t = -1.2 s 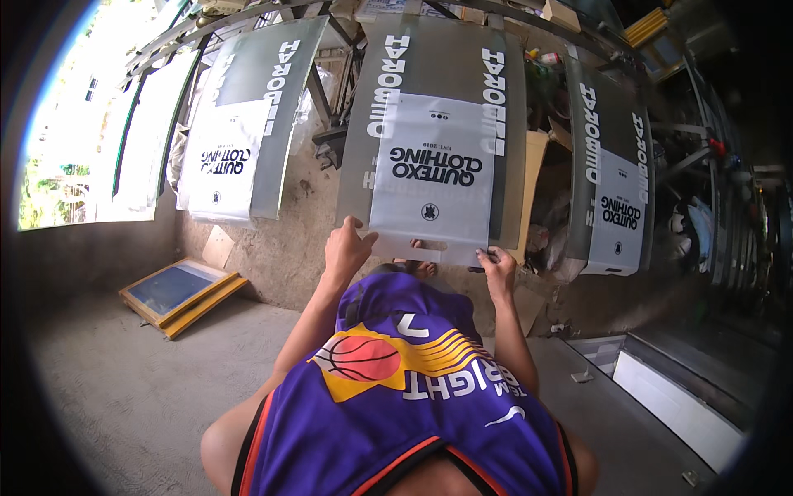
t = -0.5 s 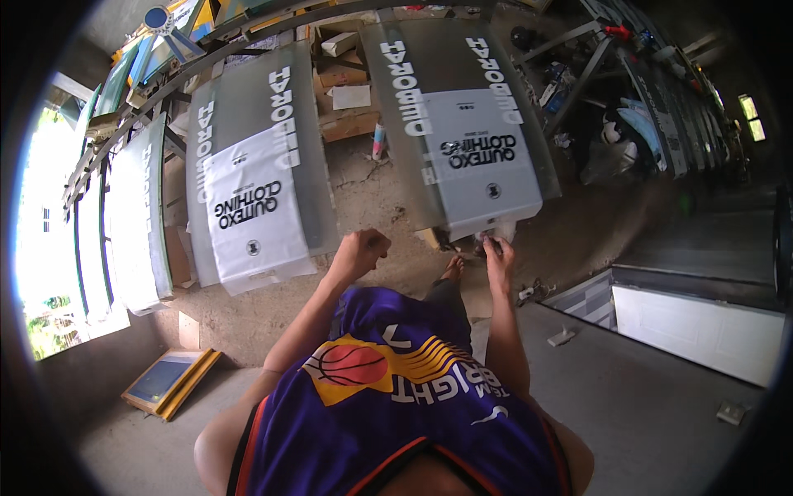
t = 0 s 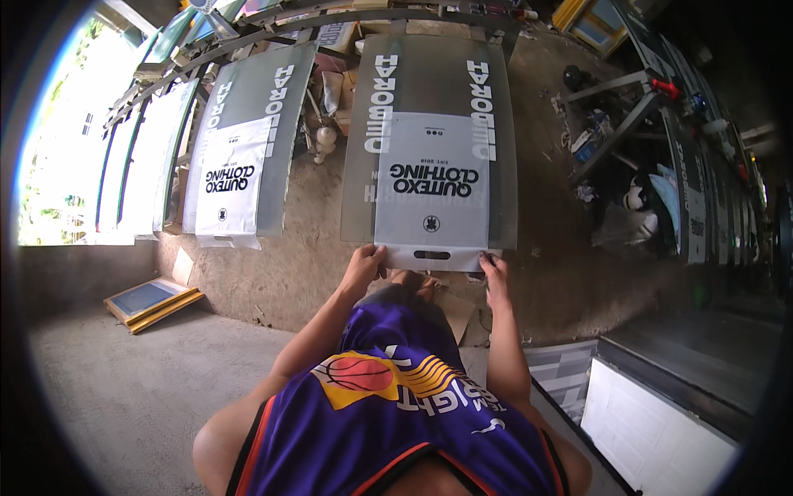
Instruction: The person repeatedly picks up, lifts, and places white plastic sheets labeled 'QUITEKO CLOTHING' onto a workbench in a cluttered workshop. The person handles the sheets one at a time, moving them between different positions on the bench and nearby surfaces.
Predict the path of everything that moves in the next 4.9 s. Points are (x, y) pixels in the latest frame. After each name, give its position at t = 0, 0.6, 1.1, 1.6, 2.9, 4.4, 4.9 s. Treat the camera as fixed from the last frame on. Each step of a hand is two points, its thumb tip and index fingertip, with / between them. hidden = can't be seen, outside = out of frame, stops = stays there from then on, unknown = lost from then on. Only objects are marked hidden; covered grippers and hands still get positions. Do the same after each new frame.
white printed plastic bag: (434, 188) (447, 118) (428, 182) (431, 175) hidden hidden hidden
white printed plastic bag: (695, 223) (695, 223) (695, 223) (695, 223) (695, 223) (726, 200) (720, 212)
left hand: (384, 244)/(390, 254) (379, 132)/(389, 145) (379, 247)/(370, 251) (481, 244)/(472, 241) (678, 264)/(674, 261) (727, 193)/(725, 195) (712, 226)/(710, 222)
right hand: (481, 252)/(476, 254) (540, 155)/(543, 151) (481, 252)/(479, 256) (554, 270)/(552, 271) (701, 279)/(702, 273) (736, 201)/(735, 201) (722, 238)/(723, 232)

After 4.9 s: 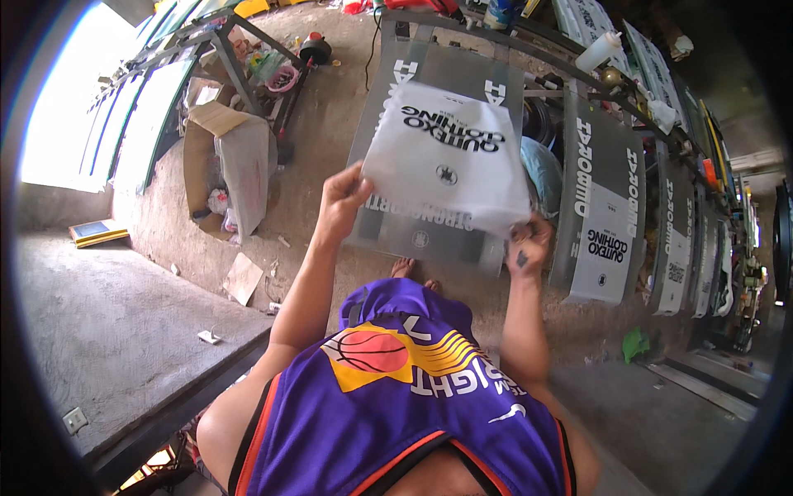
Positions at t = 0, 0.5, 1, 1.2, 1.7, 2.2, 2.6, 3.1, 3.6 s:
white printed plastic bag: (449, 155) (422, 201) (430, 201) stops
white printed plastic bag: (606, 247) (606, 247) (606, 247) (606, 247) (602, 252) (650, 227) (666, 211) (600, 246) (602, 245)
left hand: (374, 181)/(383, 174) (366, 249)/(354, 247) (466, 255)/(458, 253) (516, 274)/(508, 274) (559, 288)/(555, 297) (641, 206)/(638, 218) (645, 219)/(641, 227) (552, 287)/(544, 289) (604, 276)/(596, 273)
right hand: (515, 233)/(517, 218) (461, 277)/(460, 280) (524, 290)/(521, 291) (564, 299)/(560, 299) (602, 301)/(596, 297) (676, 231)/(674, 225) (686, 252)/(684, 238) (602, 301)/(597, 301) (633, 300)/(627, 302)

